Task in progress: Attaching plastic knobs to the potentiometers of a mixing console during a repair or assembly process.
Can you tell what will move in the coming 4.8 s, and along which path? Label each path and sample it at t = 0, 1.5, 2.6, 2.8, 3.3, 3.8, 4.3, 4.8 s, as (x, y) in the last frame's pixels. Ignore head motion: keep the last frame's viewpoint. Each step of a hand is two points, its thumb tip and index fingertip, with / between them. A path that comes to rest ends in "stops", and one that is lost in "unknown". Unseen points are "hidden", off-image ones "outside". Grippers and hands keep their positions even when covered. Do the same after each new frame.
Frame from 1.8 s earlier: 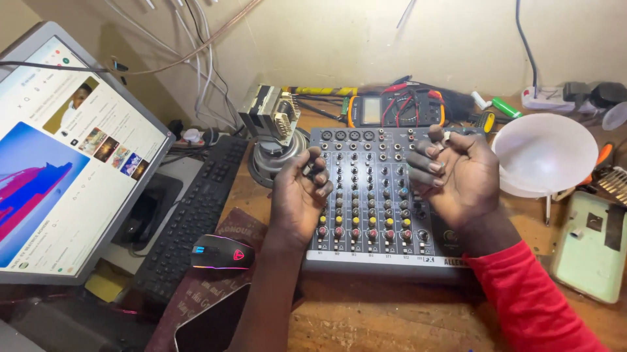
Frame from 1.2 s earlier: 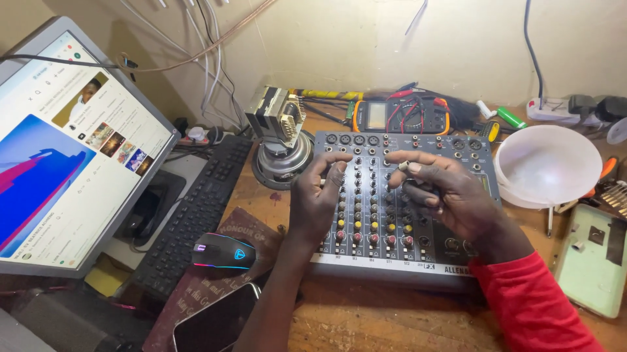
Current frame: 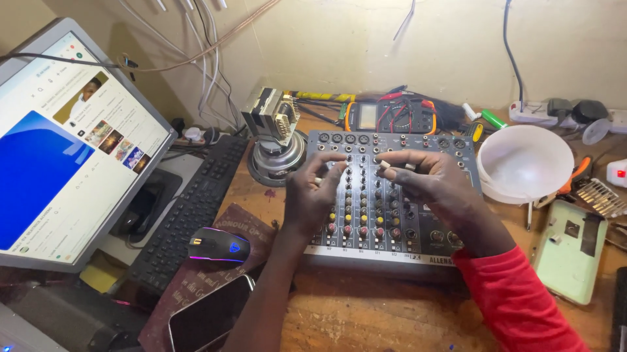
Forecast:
handful of small cream and black knobs: (318, 180) (368, 198) (328, 179) (299, 181) hidden hidden hidden hidden
small cream knob with blue cap: (384, 165) (400, 175) (367, 184) (364, 188) (356, 198) (349, 208) (318, 185) (318, 186)
left hand: (343, 163)/(346, 156) (350, 177)/(363, 164) (312, 167)/(318, 161) (288, 168)/(292, 165) (272, 155)/(292, 176) (282, 156)/(296, 165) (293, 161)/(306, 167) (291, 164)/(305, 168)
right hand: (388, 177)/(378, 160) (409, 169)/(393, 136) (372, 173)/(371, 186) (362, 175)/(362, 187) (361, 228)/(359, 216) (347, 214)/(349, 206) (317, 183)/(311, 180) (318, 185)/(313, 180)

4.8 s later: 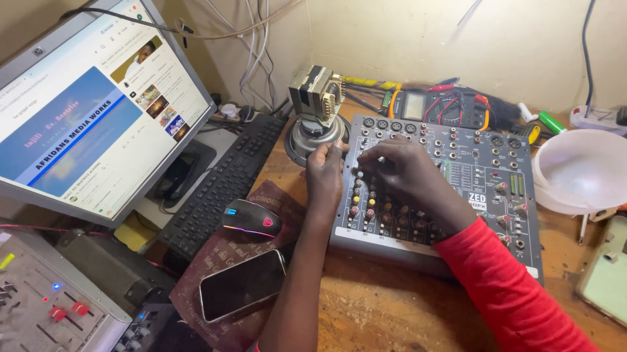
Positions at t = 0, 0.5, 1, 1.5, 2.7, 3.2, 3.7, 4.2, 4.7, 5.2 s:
handful of small cream and black knobs: hidden hidden hidden hidden hidden hidden (345, 165) (343, 164) (336, 164) (328, 164)
small cream knob with blue cap: hidden hidden hidden hidden hidden hidden hidden (352, 161) (385, 161) (377, 169)
left hand: (338, 144)/(351, 150) (339, 144)/(352, 151) (340, 144)/(352, 151) (344, 144)/(347, 151) (356, 153)/(349, 170) (341, 142)/(348, 152) (331, 147)/(349, 139) (334, 150)/(341, 151) (315, 137)/(328, 140) (333, 140)/(343, 140)
right hand: (365, 168)/(360, 163) (367, 165)/(357, 162) (368, 169)/(360, 169) (382, 158)/(374, 149) (425, 155)/(435, 126) (406, 166)/(418, 128) (372, 168)/(365, 148) (356, 163)/(358, 160) (392, 160)/(381, 153) (381, 171)/(375, 166)

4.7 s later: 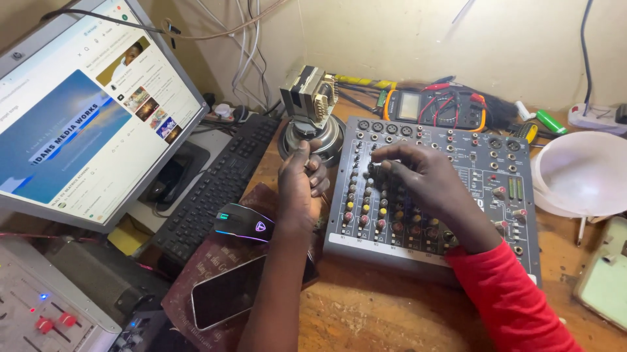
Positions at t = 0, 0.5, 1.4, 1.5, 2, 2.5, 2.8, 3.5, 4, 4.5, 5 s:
handful of small cream and black knobs: (327, 168) (320, 168) hidden hidden hidden hidden hidden (349, 166) (347, 165) (326, 170) (323, 172)
small cream knob with blue cap: (377, 165) (369, 174) (366, 175) (366, 176) (367, 179) (374, 169) (372, 177) hidden hidden (381, 189) (381, 189)
small cream knob with blue cap: hidden hidden hidden hidden hidden hidden hidden hidden (378, 171) (388, 180) (387, 179)
left hand: (306, 141)/(319, 144) (324, 144)/(335, 143) (322, 144)/(334, 143) (322, 144)/(334, 143) (325, 144)/(338, 145) (328, 144)/(339, 147) (330, 145)/(339, 149) (327, 150)/(347, 131) (330, 153)/(348, 133) (317, 155)/(326, 143) (317, 157)/(323, 143)
right hand: (384, 164)/(374, 157) (374, 175)/(367, 170) (380, 177)/(364, 169) (375, 176)/(364, 171) (379, 179)/(368, 177) (375, 167)/(372, 160) (379, 173)/(378, 173) (361, 179)/(361, 161) (381, 176)/(376, 169) (392, 188)/(387, 175) (397, 180)/(385, 172)

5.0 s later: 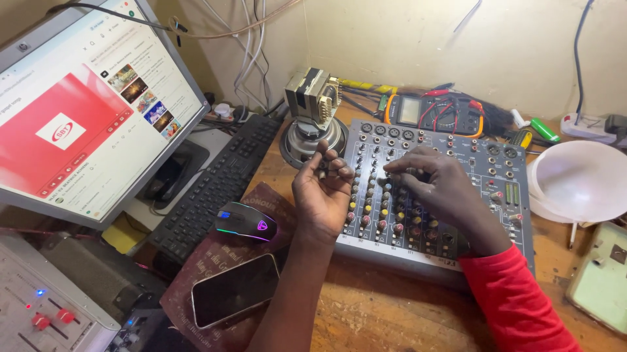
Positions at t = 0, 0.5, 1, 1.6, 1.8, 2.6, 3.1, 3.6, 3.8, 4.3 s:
handful of small cream and black knobs: (324, 169) (323, 170) (325, 170) (354, 167) (361, 169) (346, 166) (347, 167) (348, 166) (350, 169) (384, 183)
small cream knob with blue cap: (387, 177) (385, 181) (386, 182) hidden hidden (402, 191) stops
small cream knob with blue cap: hidden hidden hidden hidden hidden (416, 178) (405, 181) (403, 181) (409, 180) hidden
left hand: (319, 154)/(325, 141) (319, 155)/(324, 142) (321, 155)/(327, 143) (336, 149)/(355, 130) (345, 151)/(365, 132) (329, 148)/(346, 132) (331, 150)/(348, 134) (332, 149)/(349, 133) (336, 152)/(352, 136) (371, 163)/(393, 144)
right hand: (397, 178)/(385, 170) (393, 183)/(380, 177) (388, 181)/(383, 174) (372, 177)/(370, 171) (368, 181)/(373, 176) (426, 185)/(418, 172) (415, 180)/(406, 174) (411, 182)/(403, 177) (414, 183)/(406, 175) (402, 188)/(397, 169)

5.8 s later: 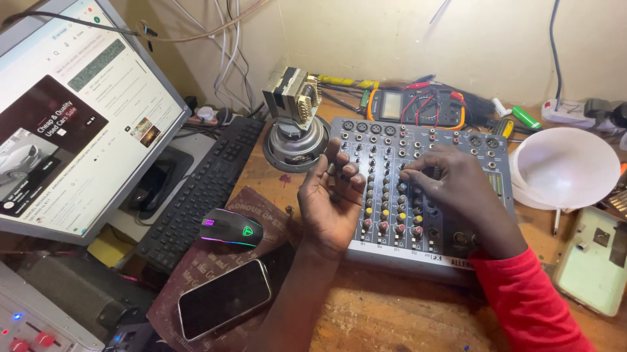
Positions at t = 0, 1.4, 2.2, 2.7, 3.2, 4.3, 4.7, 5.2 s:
handful of small cream and black knobs: (332, 174) (326, 170) (332, 176) (363, 177) (372, 193) (352, 181) (366, 186) (371, 182)
small cream knob with dark cap: hidden hidden hidden (373, 167) hidden (417, 174) (422, 171) (435, 161)
left hand: (323, 157)/(336, 141) (317, 153)/(327, 136) (322, 155)/(335, 138) (342, 149)/(366, 126) (352, 157)/(384, 139) (331, 151)/(362, 127) (361, 162)/(379, 132) (388, 187)/(369, 128)
right hand: (404, 171)/(405, 170) (407, 166)/(404, 169) (408, 162)/(400, 163) (378, 176)/(376, 163) (380, 177)/(371, 161) (420, 172)/(415, 173) (423, 174)/(422, 162) (431, 161)/(434, 133)

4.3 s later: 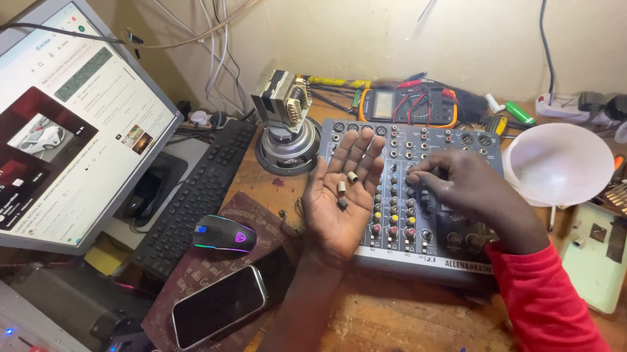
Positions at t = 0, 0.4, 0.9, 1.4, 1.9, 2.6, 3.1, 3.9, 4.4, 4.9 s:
handful of small cream and black knobs: (345, 188) (359, 194) (363, 190) (361, 204) hidden hidden hidden hidden hidden hidden
small cream knob with dark cap: (411, 178) (416, 174) (428, 170) (419, 178) hidden hidden hidden (558, 315) (535, 326) (536, 327)
left hand: (322, 158)/(354, 133) (352, 169)/(371, 138) (380, 195)/(359, 135) (366, 169)/(366, 144) (506, 232)/(510, 254) (512, 329)/(505, 316) (516, 324)/(508, 319) (528, 325)/(540, 297) (505, 297)/(511, 287) (507, 308)/(512, 301)
right hand: (415, 176)/(409, 177) (417, 178)/(416, 165) (423, 167)/(426, 138) (415, 182)/(426, 159) (591, 205)/(584, 191) (561, 296)/(551, 283) (526, 331)/(527, 325) (544, 310)/(551, 287) (524, 325)/(518, 303) (549, 324)/(538, 302)

